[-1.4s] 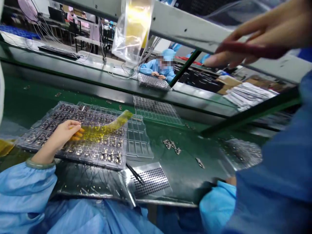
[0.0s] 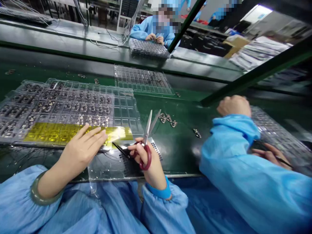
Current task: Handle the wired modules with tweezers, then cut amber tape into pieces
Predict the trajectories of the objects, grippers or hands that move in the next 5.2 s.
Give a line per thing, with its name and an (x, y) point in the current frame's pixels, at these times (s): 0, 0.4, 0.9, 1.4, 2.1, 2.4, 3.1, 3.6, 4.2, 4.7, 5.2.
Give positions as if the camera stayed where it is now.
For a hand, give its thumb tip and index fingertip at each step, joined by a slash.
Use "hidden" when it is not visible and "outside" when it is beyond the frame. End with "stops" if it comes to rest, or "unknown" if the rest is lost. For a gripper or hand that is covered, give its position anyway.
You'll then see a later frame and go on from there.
red-handled scissors: (145, 141) (142, 140) (130, 175) (120, 173) (117, 171) (116, 170) (115, 170) (117, 169) (119, 168) (118, 167) (118, 164)
amber tape strip: (77, 133) (79, 138) (69, 137) (70, 139) (69, 147) (68, 147) (66, 147) (66, 147) (67, 148) stops
left hand: (98, 143)/(109, 136) (121, 176)/(122, 165) (112, 145)/(114, 150) (112, 146)/(120, 159) (109, 147)/(119, 150) (109, 146)/(118, 151) (107, 147)/(116, 153) (109, 147)/(118, 155) (110, 148)/(120, 157) (110, 150)/(120, 156) (111, 152)/(121, 159)
right hand: (135, 142)/(135, 140) (126, 145)/(130, 139) (128, 197)/(120, 174) (111, 193)/(109, 168) (104, 190)/(106, 167) (106, 189)/(106, 165) (105, 187)/(107, 171) (102, 189)/(110, 175) (103, 190)/(111, 175) (102, 188)/(109, 173) (102, 185)/(108, 169)

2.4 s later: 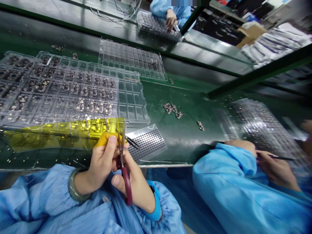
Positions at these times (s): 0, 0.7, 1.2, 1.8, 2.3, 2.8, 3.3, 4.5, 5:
red-handled scissors: (122, 161) (121, 161) (122, 160) (125, 159) (124, 157) (124, 154) (124, 154) (126, 153) (129, 152)
left hand: (115, 136)/(123, 140) (112, 136)/(121, 142) (114, 136)/(123, 145) (116, 138)/(125, 147) (115, 140)/(125, 146) (116, 142)/(127, 149) (117, 142)/(127, 149) (120, 145)/(129, 151) (104, 140)/(112, 158)
right hand: (113, 182)/(109, 155) (111, 179)/(111, 161) (108, 181)/(114, 164) (108, 181)/(115, 164) (107, 179)/(113, 162) (108, 177)/(112, 158) (109, 173)/(111, 157) (112, 171)/(114, 159) (119, 167)/(118, 157)

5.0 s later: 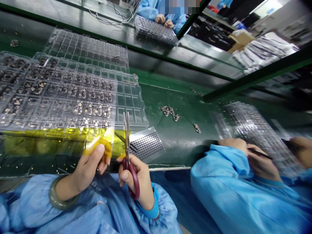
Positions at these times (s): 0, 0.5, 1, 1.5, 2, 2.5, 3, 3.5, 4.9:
red-handled scissors: (128, 157) (122, 169) (118, 164) (118, 162) (117, 161) (118, 162) (118, 159) (118, 157) (123, 152)
left hand: (103, 145)/(111, 162) (108, 136)/(112, 149) (110, 140)/(113, 153) (110, 139)/(115, 149) (108, 139)/(114, 149) (109, 139)/(114, 149) (111, 140)/(116, 151) (113, 142)/(117, 153) (118, 148)/(123, 160)
right hand: (118, 173)/(116, 161) (119, 196)/(112, 166) (111, 190)/(108, 164) (111, 187)/(108, 162) (110, 185)/(109, 163) (105, 187)/(111, 167) (109, 182)/(111, 166) (110, 177)/(110, 162) (115, 172)/(112, 161)

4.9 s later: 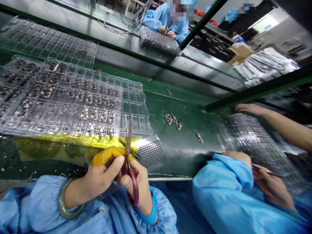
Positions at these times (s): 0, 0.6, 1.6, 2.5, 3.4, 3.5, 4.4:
red-handled scissors: (128, 161) (131, 164) (121, 174) (121, 169) (123, 166) stops
amber tape strip: (77, 149) (80, 151) (78, 146) (79, 147) (82, 152) (82, 152) (83, 155)
left hand: (123, 156)/(127, 169) (120, 165)/(125, 172) (108, 145)/(105, 145) (108, 145)/(109, 148) (112, 156)/(119, 155) (112, 156)/(118, 156) (110, 159)/(116, 156)
right hand: (122, 182)/(116, 169) (126, 184)/(122, 175) (115, 201)/(110, 170) (112, 194)/(111, 173) (116, 192)/(117, 179) (116, 190)/(117, 178) (111, 194)/(119, 179)

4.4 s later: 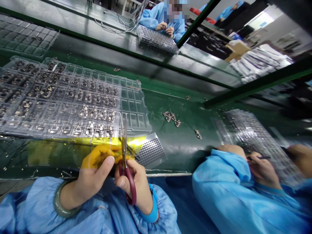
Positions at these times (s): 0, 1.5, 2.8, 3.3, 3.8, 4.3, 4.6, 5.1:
red-handled scissors: (124, 161) (125, 176) (120, 172) (119, 170) (118, 169) (118, 167) (119, 165) (120, 165)
amber tape strip: (84, 152) (83, 145) (81, 146) (80, 146) (81, 148) (81, 150) (83, 151) (84, 152)
left hand: (110, 156)/(116, 152) (100, 140)/(108, 141) (102, 142)/(108, 144) (100, 142)/(107, 144) (101, 147)/(109, 148) (102, 148)/(109, 151) (106, 152)/(109, 150) (107, 153)/(112, 152)
right hand: (112, 188)/(120, 175) (126, 215)/(112, 175) (116, 202)/(107, 170) (112, 201)/(110, 176) (111, 198)/(110, 173) (110, 196)/(109, 173) (115, 193)/(109, 169) (115, 191)/(110, 168)

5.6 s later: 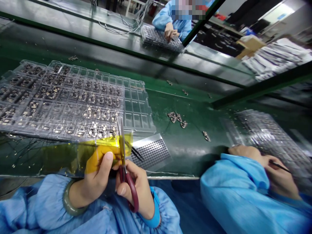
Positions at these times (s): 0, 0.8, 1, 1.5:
red-handled scissors: (123, 166) (125, 164) (125, 164) (130, 166)
left hand: (111, 155)/(114, 151) (113, 157)/(116, 151) (113, 157)/(118, 153) (98, 148)/(103, 152)
right hand: (117, 194)/(114, 171) (116, 189)/(120, 177) (118, 189)/(120, 177) (129, 193)/(116, 169)

